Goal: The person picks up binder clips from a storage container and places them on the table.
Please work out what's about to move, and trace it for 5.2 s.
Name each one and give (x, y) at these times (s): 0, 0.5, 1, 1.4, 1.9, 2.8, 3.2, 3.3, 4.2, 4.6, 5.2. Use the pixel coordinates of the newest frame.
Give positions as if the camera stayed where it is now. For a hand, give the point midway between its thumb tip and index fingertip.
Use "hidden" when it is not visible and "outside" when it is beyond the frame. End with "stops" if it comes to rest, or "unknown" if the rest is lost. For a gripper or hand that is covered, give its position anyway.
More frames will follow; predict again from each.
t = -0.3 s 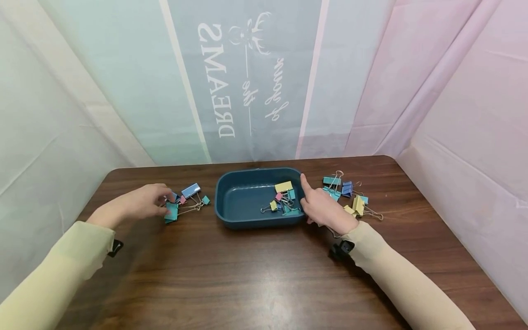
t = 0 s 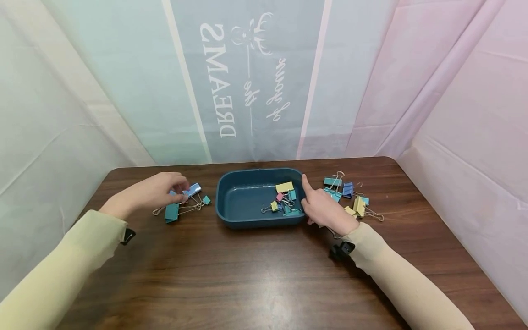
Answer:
left hand: (189, 198) (240, 195) (276, 198) (285, 206) (282, 210) (265, 187) (232, 182) (225, 182) (207, 198) (213, 189) (258, 178)

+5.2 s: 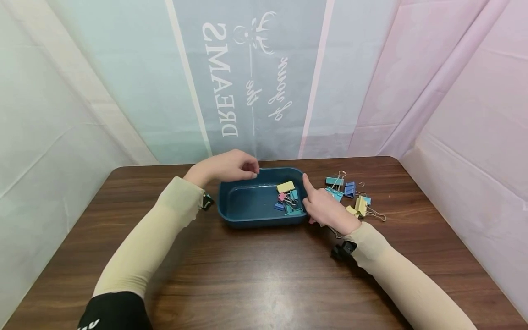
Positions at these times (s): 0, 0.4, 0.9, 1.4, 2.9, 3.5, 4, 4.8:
large yellow binder clip: (285, 187) (285, 187) (287, 187) (285, 190) (219, 177) (183, 192) (188, 198) (187, 199)
left hand: (260, 177) (287, 180) (295, 190) (290, 194) (222, 182) (187, 196) (189, 197) (234, 175)

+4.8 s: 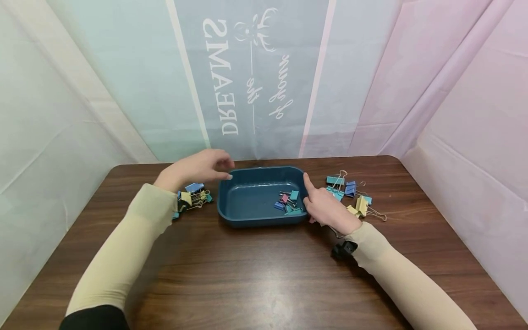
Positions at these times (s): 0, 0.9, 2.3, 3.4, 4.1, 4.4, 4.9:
medium teal binder clip: (295, 195) (294, 194) (285, 169) (191, 169) (186, 179) (184, 183) (184, 183)
left hand: (234, 174) (301, 195) (293, 173) (195, 171) (190, 179) (195, 174) (240, 172)

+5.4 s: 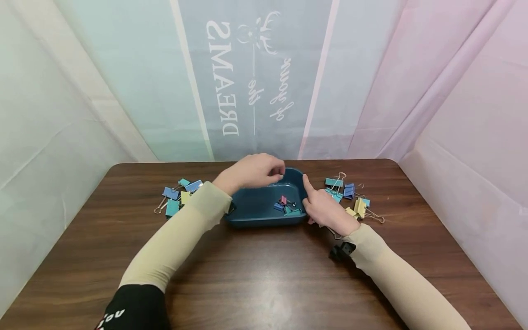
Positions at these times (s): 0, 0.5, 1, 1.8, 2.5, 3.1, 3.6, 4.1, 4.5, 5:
small pink binder clip: (283, 200) (284, 198) (285, 197) (283, 192) (245, 175) (182, 199) (183, 214) stops
left hand: (285, 180) (294, 202) (293, 202) (290, 198) (251, 180) (189, 205) (187, 217) (196, 209) (227, 205) (270, 205)

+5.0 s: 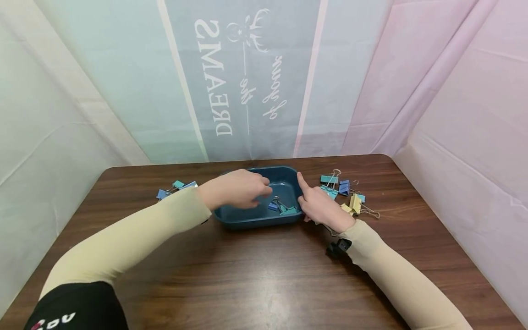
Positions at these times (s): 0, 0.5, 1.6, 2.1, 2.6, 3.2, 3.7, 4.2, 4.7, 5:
wide teal binder clip: (289, 212) (289, 212) (280, 206) (279, 205) (270, 193) (203, 174) (184, 188) stops
left hand: (265, 204) (282, 208) (286, 211) (285, 211) (274, 201) (209, 183) (191, 197) (193, 193) (229, 179) (257, 181)

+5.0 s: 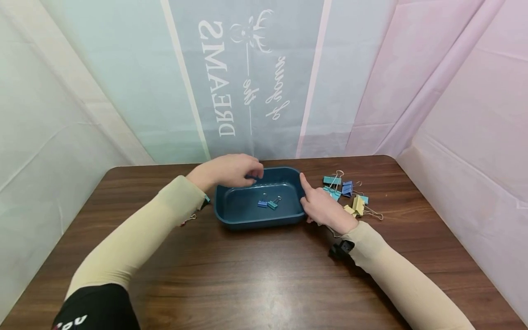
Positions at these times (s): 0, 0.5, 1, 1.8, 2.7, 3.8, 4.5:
small teal binder clip: (272, 204) (272, 204) (273, 203) (272, 200) (239, 174) (167, 203) (169, 206)
left hand: (260, 181) (279, 192) (279, 207) (277, 207) (244, 180) (170, 205) (197, 190)

